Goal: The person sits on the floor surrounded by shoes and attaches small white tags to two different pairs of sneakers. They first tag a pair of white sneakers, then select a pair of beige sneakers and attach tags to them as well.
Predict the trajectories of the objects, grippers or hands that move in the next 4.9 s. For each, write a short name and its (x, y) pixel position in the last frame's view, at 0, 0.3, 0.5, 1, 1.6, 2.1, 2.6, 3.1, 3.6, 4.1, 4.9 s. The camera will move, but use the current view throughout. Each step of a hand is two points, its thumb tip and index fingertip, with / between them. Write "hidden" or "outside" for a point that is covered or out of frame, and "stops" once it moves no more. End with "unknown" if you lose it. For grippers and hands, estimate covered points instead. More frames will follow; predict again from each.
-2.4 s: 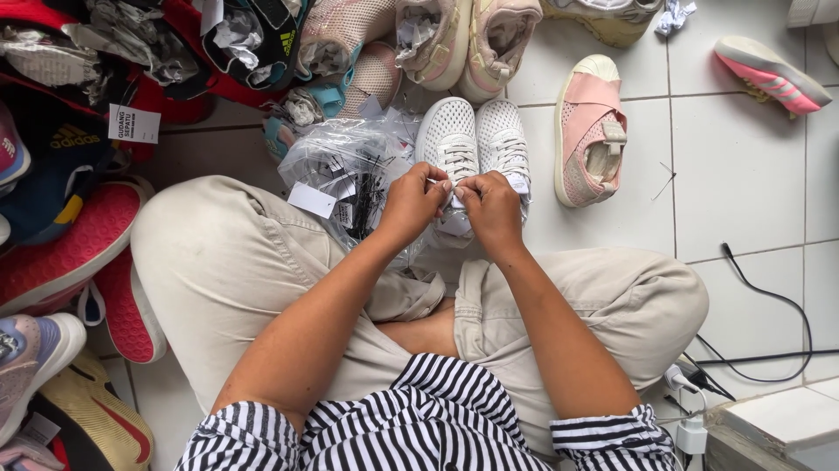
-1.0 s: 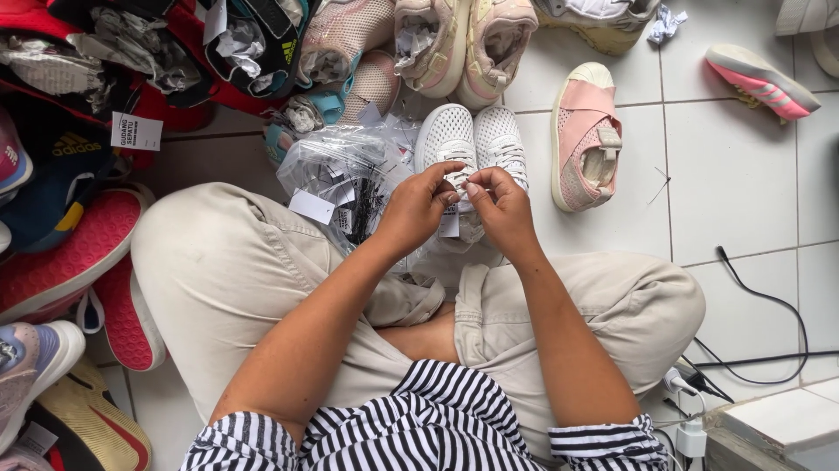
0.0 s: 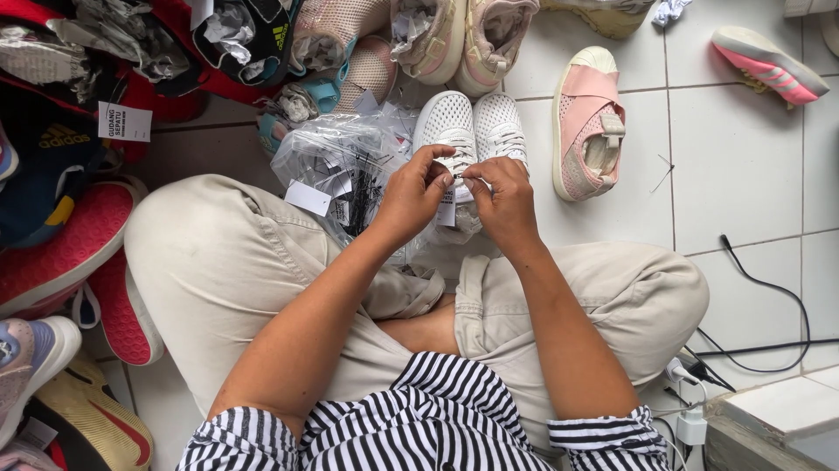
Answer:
white perforated lace-up sneaker: (446, 144) (446, 144) (446, 144) (446, 144) (446, 144) (446, 144) (446, 144) (446, 144) (446, 144) (446, 144) (453, 162)
white perforated lace-up sneaker: (499, 137) (499, 137) (499, 137) (499, 137) (499, 137) (499, 137) (499, 137) (499, 137) (499, 137) (499, 137) (501, 164)
left hand: (445, 178)/(454, 155) (447, 173)/(459, 166) (448, 172)/(458, 167) (451, 173)/(460, 168) (450, 172)/(457, 167) (451, 174)/(453, 174) (449, 180)/(449, 184) (446, 178)/(449, 181) (445, 177)/(447, 180) (445, 182)/(447, 187) (472, 232)/(471, 209)
right hand: (468, 174)/(464, 176) (466, 177)/(463, 177) (467, 175)/(463, 176) (467, 175)/(463, 175) (466, 174)/(463, 176) (467, 174)/(463, 177) (462, 178)/(461, 184) (459, 182)/(460, 179) (458, 179)/(460, 182) (458, 182)/(457, 187) (515, 203)/(532, 180)

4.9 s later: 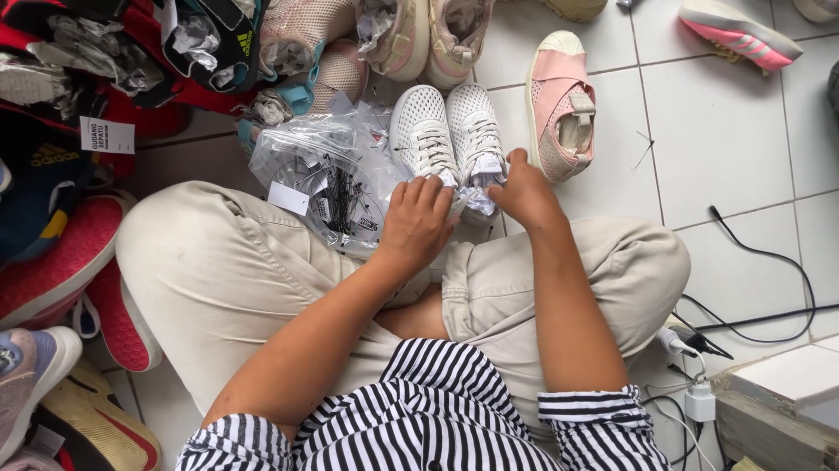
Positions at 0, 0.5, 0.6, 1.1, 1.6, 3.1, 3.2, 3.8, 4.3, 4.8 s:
white perforated lace-up sneaker: (426, 147) (423, 156) (428, 159) (429, 168) (432, 168) outside outside outside outside outside
white perforated lace-up sneaker: (477, 147) (478, 152) (480, 156) (483, 161) (492, 165) outside outside outside outside outside
cream velcro-strap sneaker: hidden hidden hidden hidden hidden outside outside outside (526, 73) (496, 95)
left hand: (453, 214)/(449, 190) (446, 222)/(443, 215) (447, 235)/(445, 218) (448, 232)/(451, 228) (447, 229)/(445, 233) (394, 45)/(409, 14) (393, 42)/(408, 23) (380, 63)/(394, 57) (421, 71)/(412, 46) (439, 47)/(451, 8)
right hand: (495, 184)/(510, 161) (481, 196)/(502, 173) (476, 201)/(502, 174) (486, 206)/(506, 184) (499, 196)/(497, 183) outside outside outside (533, 105)/(554, 96) (509, 127)/(502, 107)

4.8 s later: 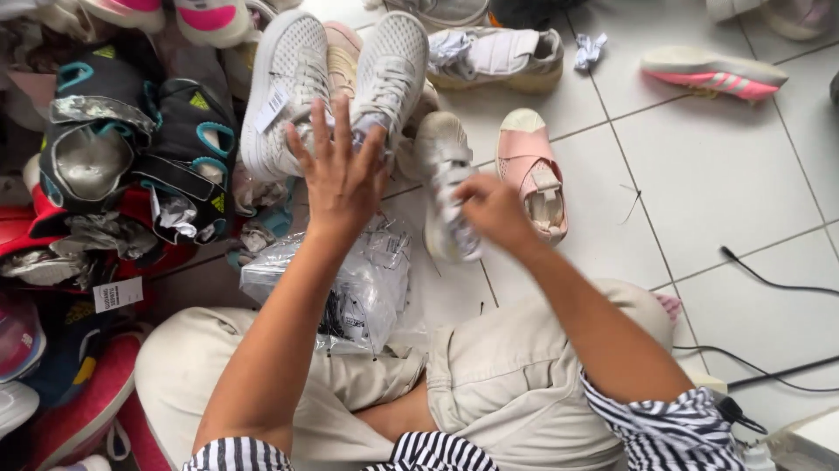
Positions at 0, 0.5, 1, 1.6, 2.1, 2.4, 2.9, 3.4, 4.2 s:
white perforated lace-up sneaker: (287, 97) (292, 100) (297, 110) (295, 125) (276, 107) (284, 116) stops
white perforated lace-up sneaker: (387, 86) (388, 137) (379, 167) (390, 170) (396, 136) (394, 150) stops
cream velcro-strap sneaker: (447, 186) (437, 190) (445, 170) (441, 165) (420, 199) (438, 205) (437, 211) (439, 209) (438, 216)
grey, teal and pink sneaker: (210, 18) (210, 18) (210, 18) (210, 18) (210, 18) (210, 18) (210, 18) outside outside
grey, teal and pink sneaker: (127, 10) (127, 10) (127, 10) (127, 10) (127, 10) (127, 10) (127, 10) outside outside
left hand: (381, 160)/(377, 135) (353, 181)/(338, 168) (366, 195)/(333, 169) (365, 199)/(344, 173) (369, 168)/(343, 119) (250, 80)/(244, 43) (236, 78)/(245, 73) (191, 42)/outside (201, 37)/outside
right hand: (466, 212)/(454, 196) (462, 207)/(465, 168) (425, 202)/(427, 164) (423, 187)/(418, 168) (454, 214)/(435, 188) (468, 219)/(456, 190) (469, 224)/(458, 197) (472, 222)/(458, 193) (479, 217)/(452, 192)

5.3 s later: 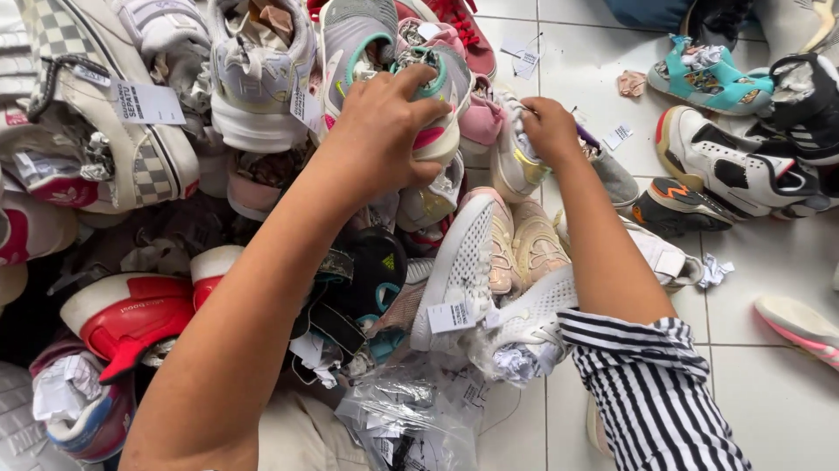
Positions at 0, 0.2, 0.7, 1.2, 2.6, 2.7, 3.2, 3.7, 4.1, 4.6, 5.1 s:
white perforated lace-up sneaker: (531, 324) (531, 324) (531, 324) (531, 324) (531, 324) (531, 324) (531, 324) (531, 324) (548, 368) (609, 379) (399, 226)
cream velcro-strap sneaker: (516, 147) (519, 148) (520, 156) (586, 168) (586, 422) (576, 425) (576, 436) stops
cream velcro-strap sneaker: hidden hidden hidden hidden (567, 325) (570, 363) outside outside outside stops
pink slip-on shoe: (630, 394) (630, 394) (630, 394) (630, 394) (630, 394) (630, 394) (637, 392) (668, 446) (668, 446) (668, 446) (634, 399)
grey, teal and pink sneaker: (437, 89) (437, 87) (452, 90) (438, 95) (479, 236) stops
grey, teal and pink sneaker: (357, 55) (361, 52) (371, 75) (354, 75) (354, 75) (354, 75) (354, 75) (354, 75) (354, 75) hidden hidden
left hand: (436, 173)/(446, 108) (444, 165)/(448, 101) (424, 177)/(458, 168) (454, 207)/(462, 180) (554, 439)/(554, 436) outside outside outside (484, 463)/(501, 441) (552, 406)/(559, 394) (418, 216)/(366, 194)
right hand: (529, 113)/(519, 102) (523, 125)/(541, 109) (505, 149)/(541, 109) (572, 190)/(607, 126) (546, 448)/(610, 405) (545, 438)/(604, 397) (607, 440)/(609, 424) (588, 421)/(651, 389) (618, 372)/(627, 350) (766, 460)/(769, 416) (636, 442)/(662, 397)

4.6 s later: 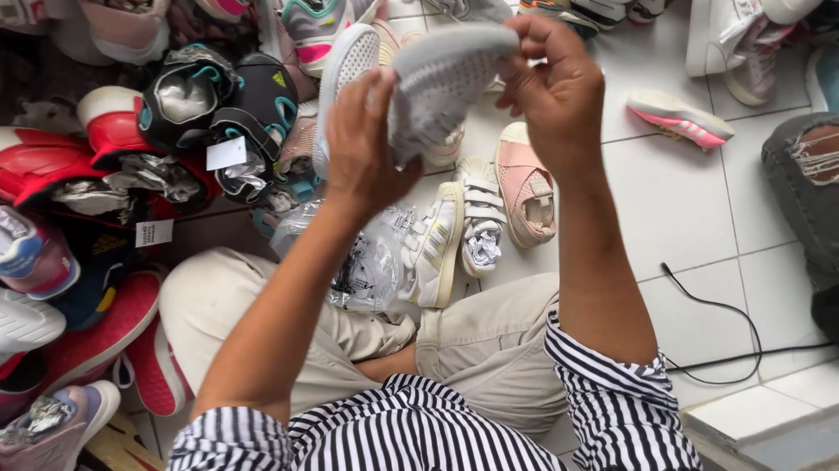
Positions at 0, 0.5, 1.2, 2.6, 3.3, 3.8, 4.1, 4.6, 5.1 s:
white perforated lace-up sneaker: (439, 89) (278, 56) (270, 75) stops
pink slip-on shoe: (526, 186) (524, 184) (541, 175) stops
clear plastic bag of tags: (354, 259) (354, 259) (354, 259) (338, 246) (344, 245) (343, 244) (343, 249) (330, 260) (330, 260)
small white paper tag: hidden hidden hidden hidden hidden hidden hidden (367, 263) (379, 249)
left hand: (417, 144)/(382, 79) (278, 22)/(222, 7) (399, 269)/(398, 250) (321, 255)/(314, 248) (344, 255)/(344, 249) (341, 264)/(340, 246) (350, 271)/(343, 254) (356, 267)/(356, 264) (324, 256)/(329, 251)
right hand: (507, 56)/(511, 32) (532, 219)/(549, 181) (507, 212)/(520, 190) (367, 271)/(365, 270) (365, 260)/(363, 242) (357, 262)/(361, 246) (368, 261)/(365, 256) (377, 260)/(384, 250) (397, 244)/(403, 236)

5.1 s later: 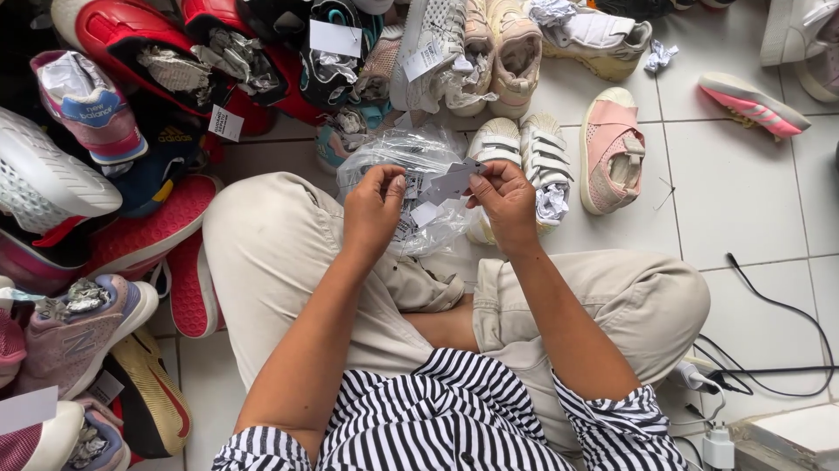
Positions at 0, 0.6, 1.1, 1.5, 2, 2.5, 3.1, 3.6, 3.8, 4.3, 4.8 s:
left hand: (399, 178)/(403, 175) (395, 188)/(405, 172) (404, 199)/(409, 163) (403, 214)/(399, 210) (408, 207)/(398, 210) (393, 213)/(386, 206) (394, 204)/(389, 200) (397, 203)/(397, 193) (394, 192)/(408, 182) (411, 191)/(414, 182) (384, 201)/(393, 168)
right hand: (474, 176)/(479, 171) (465, 183)/(479, 171) (422, 209)/(407, 199) (432, 207)/(437, 177) (435, 207)/(420, 206) (421, 209)/(428, 196) (423, 201)/(425, 196) (442, 196)/(444, 178) (447, 192)/(449, 175) (452, 182)/(455, 176) (461, 183)/(461, 165)

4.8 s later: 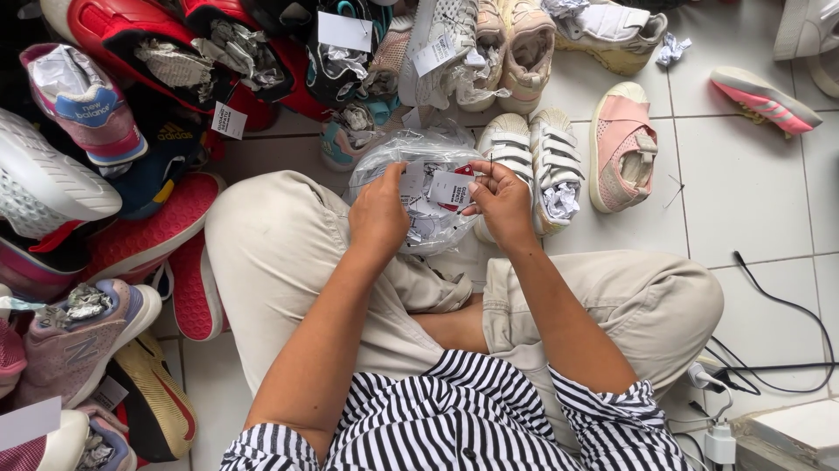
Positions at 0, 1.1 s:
small white paper tag: (451, 188) (422, 201)
left hand: (391, 202)/(401, 168) (410, 191)/(404, 178)
right hand: (471, 184)/(471, 164) (438, 205)/(428, 192)

